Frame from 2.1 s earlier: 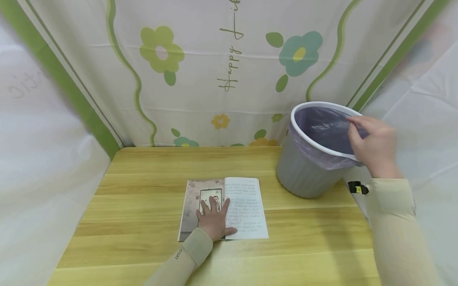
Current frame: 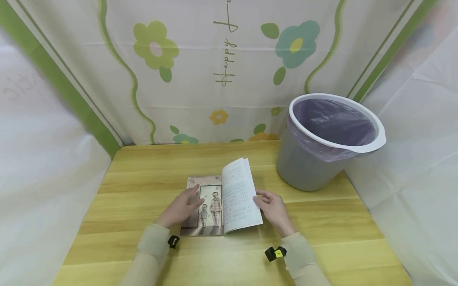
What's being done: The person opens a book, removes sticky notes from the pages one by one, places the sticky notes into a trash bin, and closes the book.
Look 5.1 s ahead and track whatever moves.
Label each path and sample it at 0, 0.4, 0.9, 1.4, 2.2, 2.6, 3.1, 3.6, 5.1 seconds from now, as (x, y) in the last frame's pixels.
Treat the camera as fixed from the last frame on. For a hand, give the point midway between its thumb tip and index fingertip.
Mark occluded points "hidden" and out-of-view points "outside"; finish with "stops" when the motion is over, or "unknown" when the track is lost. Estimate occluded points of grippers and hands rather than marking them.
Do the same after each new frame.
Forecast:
green paperback book: (223, 203) (217, 202) (205, 201) (204, 204) (204, 204) (204, 205) (204, 205) (203, 204) (245, 170)
left hand: (200, 194) (180, 189) (171, 187) (179, 194) (185, 207) (188, 209) (186, 208) (185, 207) (195, 196)
right hand: (254, 195) (240, 192) (212, 211) (209, 220) (220, 216) (220, 216) (219, 216) (218, 214) (252, 190)

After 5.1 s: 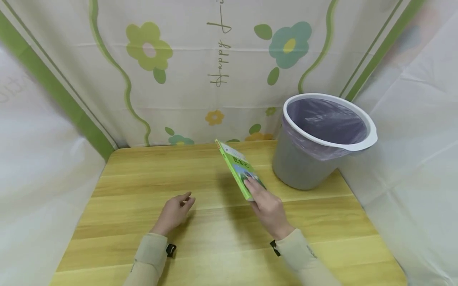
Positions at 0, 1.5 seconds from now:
green paperback book: (240, 170) (231, 195)
right hand: (248, 189) (217, 217)

